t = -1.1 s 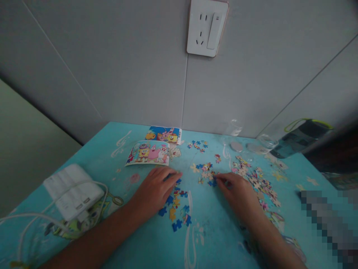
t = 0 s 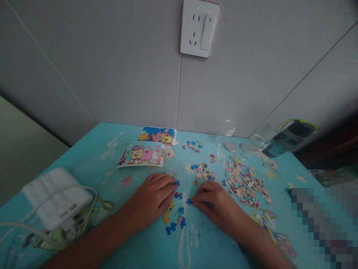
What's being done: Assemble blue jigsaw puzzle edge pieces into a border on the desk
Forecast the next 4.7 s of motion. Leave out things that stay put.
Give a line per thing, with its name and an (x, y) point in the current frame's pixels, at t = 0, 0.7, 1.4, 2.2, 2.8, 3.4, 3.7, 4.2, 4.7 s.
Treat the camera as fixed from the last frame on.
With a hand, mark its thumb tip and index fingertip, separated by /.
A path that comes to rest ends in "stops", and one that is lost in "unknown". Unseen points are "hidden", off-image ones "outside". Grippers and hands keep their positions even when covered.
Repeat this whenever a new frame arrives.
dark blue puzzle piece: hidden hidden hidden hidden hidden (205, 178) (204, 179) (198, 187) (194, 189)
left hand: (173, 194)/(181, 187) (172, 197)/(179, 188) (170, 191)/(181, 184) (166, 185)/(173, 180) (170, 190)/(178, 183) (174, 201)/(181, 197) stops
right hand: (198, 199)/(191, 200) (198, 193)/(194, 189) (198, 192)/(197, 194) (191, 202)/(185, 201) (197, 195)/(187, 188) (209, 182)/(205, 177) (207, 183)/(205, 184) (209, 179)/(206, 186) (201, 191)/(196, 193)

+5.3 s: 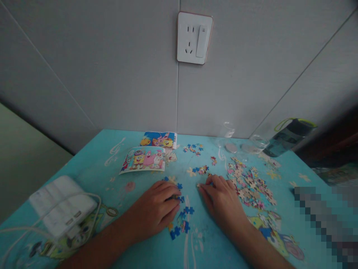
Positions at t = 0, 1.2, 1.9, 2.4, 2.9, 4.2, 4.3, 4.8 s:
blue and white patterned puzzle piece: hidden hidden hidden hidden hidden (221, 162) (215, 165) (189, 200)
left hand: (178, 208)/(182, 208) (178, 205)/(184, 201) (175, 203)/(183, 199) (176, 209)/(184, 201) (173, 208)/(183, 201) (172, 197)/(182, 192) (172, 196)/(182, 192) (175, 211)/(187, 201)
right hand: (203, 189)/(201, 190) (196, 158)/(197, 161) (214, 178)/(210, 175) (233, 169)/(227, 166) (233, 160)/(229, 159) (226, 163)/(224, 163) (220, 167)/(217, 168) (211, 188)/(207, 185)

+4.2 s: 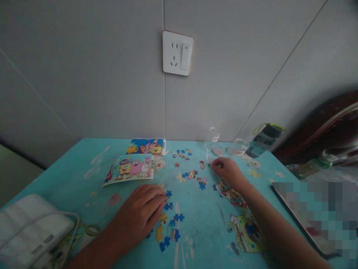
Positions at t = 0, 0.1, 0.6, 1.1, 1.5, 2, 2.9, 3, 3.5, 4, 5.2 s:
blue and white patterned puzzle piece: (210, 165) (204, 169) (179, 206) stops
left hand: (162, 205)/(171, 199) (161, 204)/(171, 198) (165, 219)/(177, 207) (165, 218)/(176, 208) (161, 221)/(174, 209) (162, 217)/(174, 209) stops
right hand: (214, 167)/(212, 167) (208, 171)/(206, 172) (201, 192)/(197, 189) (227, 178)/(224, 175) (224, 179)/(223, 170) (229, 177)/(226, 177) (233, 172)/(229, 171) (234, 172)/(229, 169) (233, 173)/(230, 173) (233, 172)/(231, 173) (226, 185)/(225, 189)

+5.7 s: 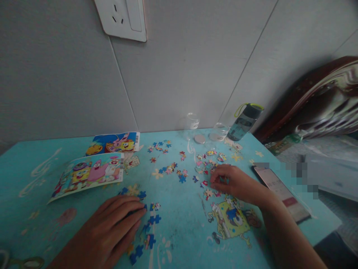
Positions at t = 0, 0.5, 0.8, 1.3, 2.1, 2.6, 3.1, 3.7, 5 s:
left hand: (134, 224)/(147, 212) (134, 225)/(147, 212) (137, 228)/(150, 215) (201, 213)/(206, 196) (212, 186)/(218, 182) (213, 186)/(212, 188) (232, 201)/(238, 195) (231, 211)/(235, 202) (227, 181)/(229, 175)
right hand: (213, 185)/(213, 186) (212, 188)/(211, 191) (237, 186)/(229, 182) (230, 188)/(221, 184) (248, 186)/(240, 181) (244, 189)/(240, 184) (242, 191)/(237, 189) (243, 194)/(240, 191) (233, 167)/(231, 166)

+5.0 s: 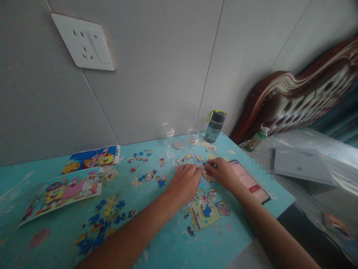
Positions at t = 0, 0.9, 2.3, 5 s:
multicolored puzzle piece: hidden (204, 169) (141, 162) hidden
left hand: (200, 179)/(203, 174) (201, 177)/(203, 175) (138, 164)/(140, 162) (113, 229)/(119, 213)

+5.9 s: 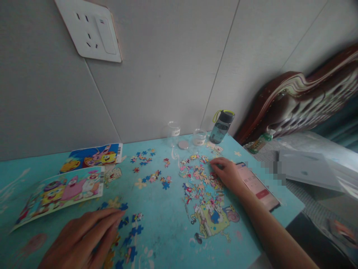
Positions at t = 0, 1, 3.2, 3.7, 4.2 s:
right hand: (214, 165)/(210, 164) (211, 168)/(204, 163) (206, 162)/(206, 161) (207, 163)/(206, 162) (201, 162)/(201, 161)

